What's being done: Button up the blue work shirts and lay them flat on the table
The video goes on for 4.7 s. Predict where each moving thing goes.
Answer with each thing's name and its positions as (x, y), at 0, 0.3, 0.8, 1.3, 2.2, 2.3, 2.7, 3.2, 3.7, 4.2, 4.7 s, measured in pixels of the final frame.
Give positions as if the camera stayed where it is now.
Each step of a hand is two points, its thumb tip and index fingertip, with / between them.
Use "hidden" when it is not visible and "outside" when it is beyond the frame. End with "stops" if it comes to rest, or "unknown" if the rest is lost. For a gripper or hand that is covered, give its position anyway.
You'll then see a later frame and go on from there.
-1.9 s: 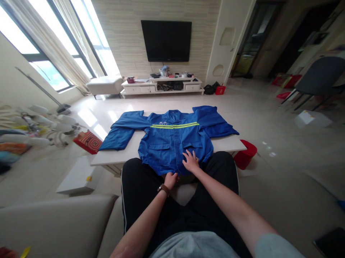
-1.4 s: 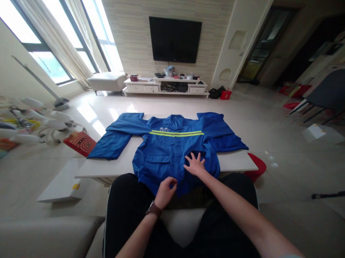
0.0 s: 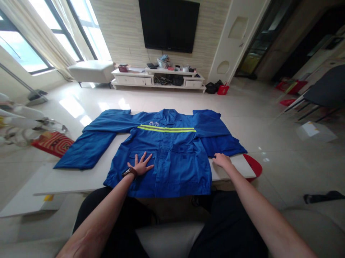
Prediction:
left hand: (153, 164)/(151, 155) (154, 165)/(151, 154) (154, 164)/(151, 154) (155, 166)/(153, 154) (156, 164)/(158, 163) (159, 167)/(159, 164) (162, 164)/(161, 162) stops
right hand: (211, 157)/(213, 156) (187, 169)/(186, 157) (170, 164)/(167, 159) (162, 163)/(168, 165) (167, 167)/(166, 168) (168, 165)/(166, 168) (164, 161)/(166, 164) (165, 161)/(164, 162) stops

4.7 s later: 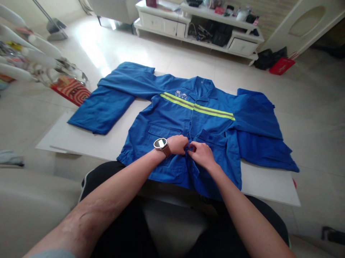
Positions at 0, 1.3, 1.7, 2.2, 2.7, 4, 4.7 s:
blue work shirt with yellow reflective stripe: (191, 130) (191, 131) (191, 133) (190, 135) (188, 139) stops
left hand: (183, 152)/(184, 150) (181, 156)/(182, 154) (183, 161)/(180, 161) (168, 163)/(177, 147) (178, 158)/(173, 158) (183, 148)/(186, 147) (183, 149)/(186, 151)
right hand: (189, 151)/(188, 149) (192, 150)/(187, 150) (197, 153)/(195, 157) (196, 166)/(191, 166) (190, 183)/(193, 182) (188, 150)/(187, 151) (191, 151)/(188, 150)

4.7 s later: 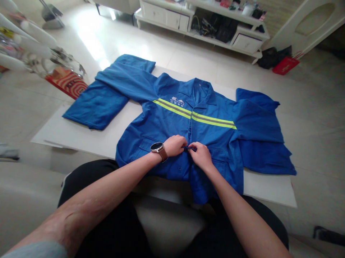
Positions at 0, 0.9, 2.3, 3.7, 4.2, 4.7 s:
left hand: (182, 148)/(185, 150) (183, 148)/(187, 149) (181, 156)/(187, 144) (186, 147)/(185, 141) (191, 141)/(191, 137) (188, 137)/(192, 135)
right hand: (190, 149)/(187, 148) (191, 147)/(192, 150) (188, 154)/(187, 153) (196, 143)/(193, 143) (196, 141)/(196, 142) (196, 138)/(192, 138)

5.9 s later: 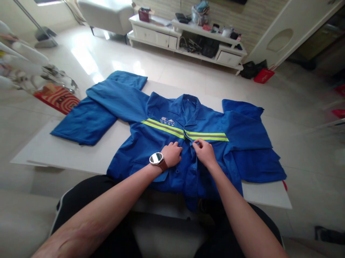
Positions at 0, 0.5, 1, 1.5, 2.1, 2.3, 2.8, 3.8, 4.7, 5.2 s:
left hand: (179, 156)/(181, 154) (181, 161)/(184, 160) (179, 159)/(183, 159) (189, 137)/(187, 132) (186, 133)/(189, 135) (186, 134)/(189, 135) (186, 135)/(189, 137) (185, 134)/(189, 136) (180, 139)/(178, 139) (159, 143)/(163, 140)
right hand: (194, 144)/(193, 146) (188, 141)/(184, 138) (187, 140)/(186, 139) (198, 132)/(197, 135) (193, 132)/(191, 133) (192, 131)/(190, 132) (192, 132)/(191, 133) (193, 134)/(190, 136) (224, 126)/(224, 129) (217, 144)/(215, 143)

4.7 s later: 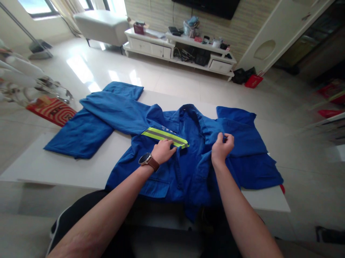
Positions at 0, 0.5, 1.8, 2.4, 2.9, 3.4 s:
left hand: (177, 148)/(176, 147) (157, 152)/(161, 150) (160, 217)/(165, 190) (164, 205)/(179, 189) (169, 189)/(173, 184) (91, 209)/(77, 189)
right hand: (220, 133)/(219, 136) (213, 150)/(212, 149) (190, 202)/(191, 182) (237, 200)/(235, 194) (262, 255)/(260, 233) (265, 254)/(262, 232)

